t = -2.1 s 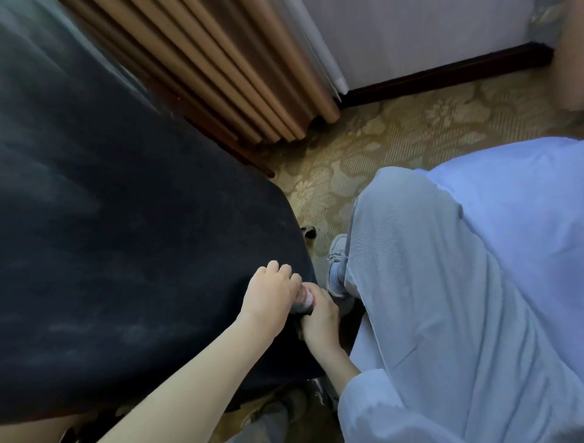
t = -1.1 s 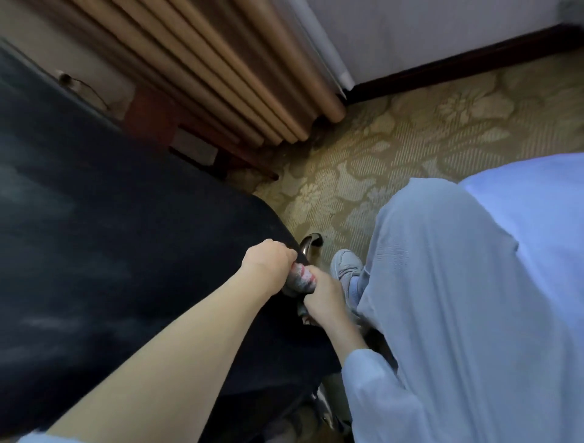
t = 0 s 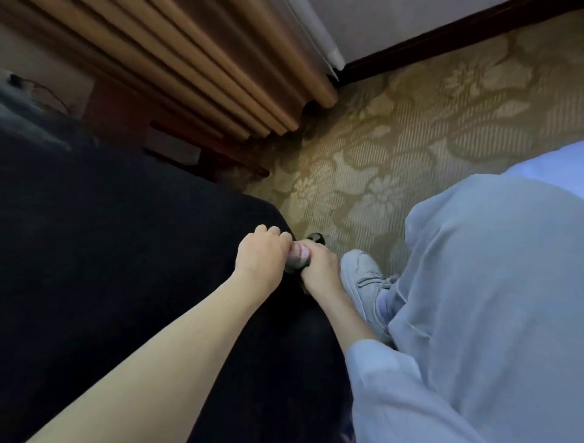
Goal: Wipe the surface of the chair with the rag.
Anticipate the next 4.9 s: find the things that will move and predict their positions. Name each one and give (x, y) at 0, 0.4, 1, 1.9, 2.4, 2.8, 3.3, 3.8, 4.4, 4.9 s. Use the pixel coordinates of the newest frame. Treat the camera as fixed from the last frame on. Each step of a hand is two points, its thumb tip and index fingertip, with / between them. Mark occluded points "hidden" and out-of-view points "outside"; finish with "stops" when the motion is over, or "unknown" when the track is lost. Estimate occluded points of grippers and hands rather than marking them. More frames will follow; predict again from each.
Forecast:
grey rag with red lettering: (297, 256) (285, 242) (321, 382) (336, 303) (322, 407) (347, 426) (345, 349) (312, 343) outside (206, 263)
left hand: (275, 253)/(283, 239) (262, 238)/(273, 228) (286, 378)/(305, 339) (312, 294)/(319, 275) (274, 427)/(298, 360) unknown
right hand: (301, 261)/(290, 252) (301, 249)/(291, 247) (335, 403)/(318, 365) (340, 304)/(330, 310) (333, 422)/(309, 380) (346, 439)/(336, 402) (339, 348)/(334, 348) (325, 353)/(298, 332) outside (218, 273)/(179, 263)

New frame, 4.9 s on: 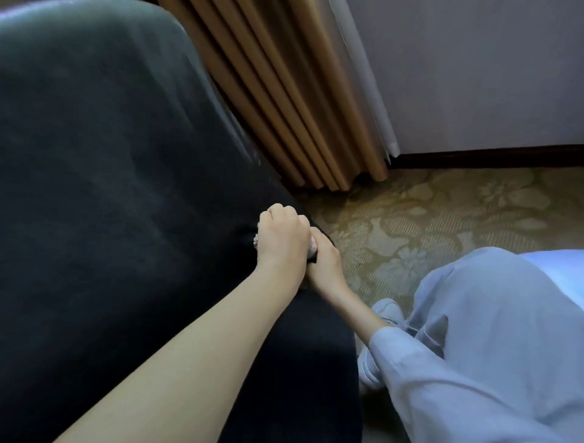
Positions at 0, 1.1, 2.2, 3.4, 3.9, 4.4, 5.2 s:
grey rag with red lettering: (308, 248) outside (153, 391) (193, 297) (282, 278) (233, 114) (64, 331)
black leather swivel chair: (155, 237) (144, 255) (130, 333) (119, 389) (135, 350) (137, 307) (203, 361)
left hand: (290, 233)/(293, 222) outside outside/(95, 417) (113, 335)/(145, 306) (244, 297)/(255, 277) (187, 134)/(203, 123) outside
right hand: (305, 260)/(294, 242) outside/(76, 430) (167, 356)/(138, 340) (213, 274)/(178, 252) (279, 276)/(266, 255) (210, 123)/(199, 94) (71, 325)/(42, 282)

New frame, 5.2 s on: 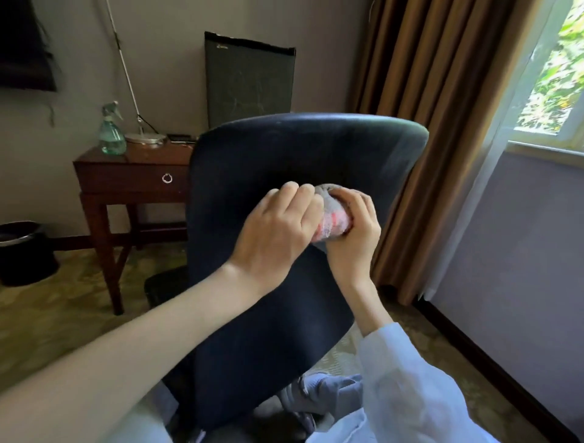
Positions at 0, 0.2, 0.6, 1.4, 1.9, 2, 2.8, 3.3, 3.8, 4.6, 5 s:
grey rag with red lettering: (330, 216) (287, 234) (249, 293) (199, 316) (101, 218) (108, 226) (253, 267) (358, 260) (404, 232) (367, 243) (342, 304)
black leather swivel chair: (287, 274) (269, 286) (263, 248) (254, 246) (249, 248) (245, 249) (235, 312) (262, 314) (304, 235) (307, 227) (307, 227)
left hand: (298, 210)/(310, 204) (255, 230)/(268, 221) (215, 286)/(231, 277) (166, 311)/(181, 301) (83, 226)/(65, 201) (101, 235)/(84, 211) (219, 275)/(222, 251) (318, 264)/(333, 240) (369, 229)/(382, 215) (347, 236)/(356, 226) (330, 288)/(337, 289)
right hand: (321, 214)/(330, 195) (286, 234)/(297, 211) (264, 292)/(259, 266) (223, 304)/(215, 292) (111, 218)/(95, 199) (125, 228)/(113, 211) (275, 270)/(272, 245) (370, 275)/(375, 242) (411, 242)/(421, 218) (382, 250)/(378, 225) (353, 321)/(349, 294)

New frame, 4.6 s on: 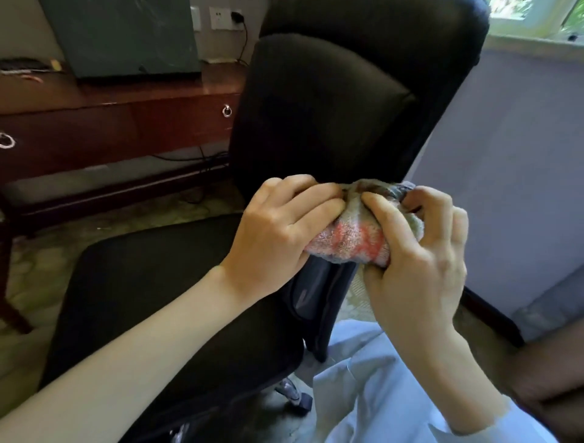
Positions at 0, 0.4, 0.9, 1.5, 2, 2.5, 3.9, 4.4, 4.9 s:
grey rag with red lettering: (356, 227) (322, 305) (364, 190) (316, 302) (366, 154) (317, 295) (320, 155) (326, 151) (321, 196)
black leather swivel chair: (255, 224) (255, 224) (255, 224) (255, 224) (255, 224) (255, 224) (255, 224) (255, 224) (264, 167)
left hand: (322, 217)/(334, 199) (303, 290)/(312, 288) (331, 182)/(343, 149) (299, 294)/(308, 288) (328, 153)/(341, 120) (293, 299)/(304, 286) (276, 173)/(284, 139) (283, 171)/(290, 142) (286, 224)/(293, 194)
right hand: (383, 236)/(374, 194) (340, 324)/(328, 285) (387, 214)/(386, 166) (325, 325)/(327, 289) (391, 176)/(396, 132) (328, 319)/(327, 278) (351, 157)/(353, 126) (356, 149)/(356, 121) (335, 188)/(332, 177)

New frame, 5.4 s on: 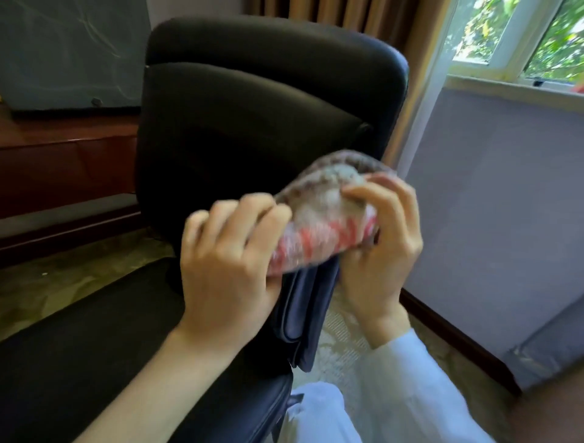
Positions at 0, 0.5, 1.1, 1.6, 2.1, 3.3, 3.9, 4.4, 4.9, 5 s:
grey rag with red lettering: (324, 215) (319, 265) (316, 229) (304, 234) (319, 302) outside outside (249, 426) outside outside
black leather swivel chair: (224, 247) (217, 238) (200, 241) (187, 237) (214, 274) (179, 373) outside stops
left hand: (271, 245)/(278, 213) (275, 295)/(282, 263) (268, 259)/(282, 225) (263, 255)/(276, 230) (273, 331)/(281, 294) outside/(193, 440) outside (207, 429)/(218, 408) outside outside
right hand: (350, 209)/(351, 188) (335, 265)/(341, 235) (336, 241)/(336, 208) (316, 237)/(319, 214) (333, 310)/(336, 283) outside/(267, 439) outside (297, 429)/(270, 413) outside outside

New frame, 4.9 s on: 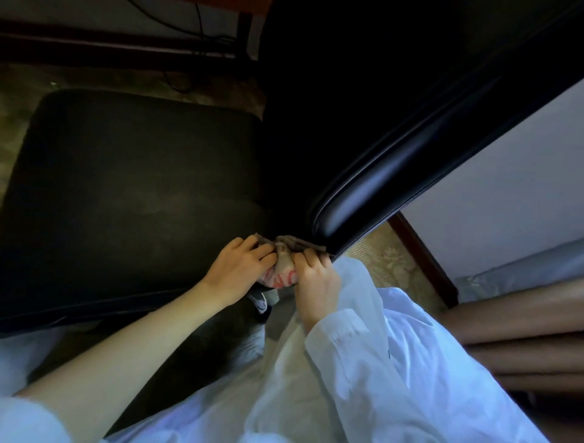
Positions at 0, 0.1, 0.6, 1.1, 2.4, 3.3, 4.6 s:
grey rag with red lettering: (283, 262) (281, 263) (292, 244) (303, 248) (311, 211) (323, 226) (261, 253)
black leather swivel chair: (274, 169) (274, 169) (274, 169) (274, 169) (260, 151) (274, 153) (287, 165)
left hand: (253, 279)/(271, 258) (252, 281)/(268, 260) (258, 246)/(277, 232) (270, 238)/(288, 229) (275, 222)/(295, 205) (305, 215)/(316, 213) (229, 249)/(257, 250)
right hand: (302, 264)/(296, 264) (296, 275)/(292, 271) (322, 262)/(314, 249) (335, 266)/(327, 256) (333, 228)/(332, 213) (324, 250)/(326, 226) (261, 285)/(275, 256)

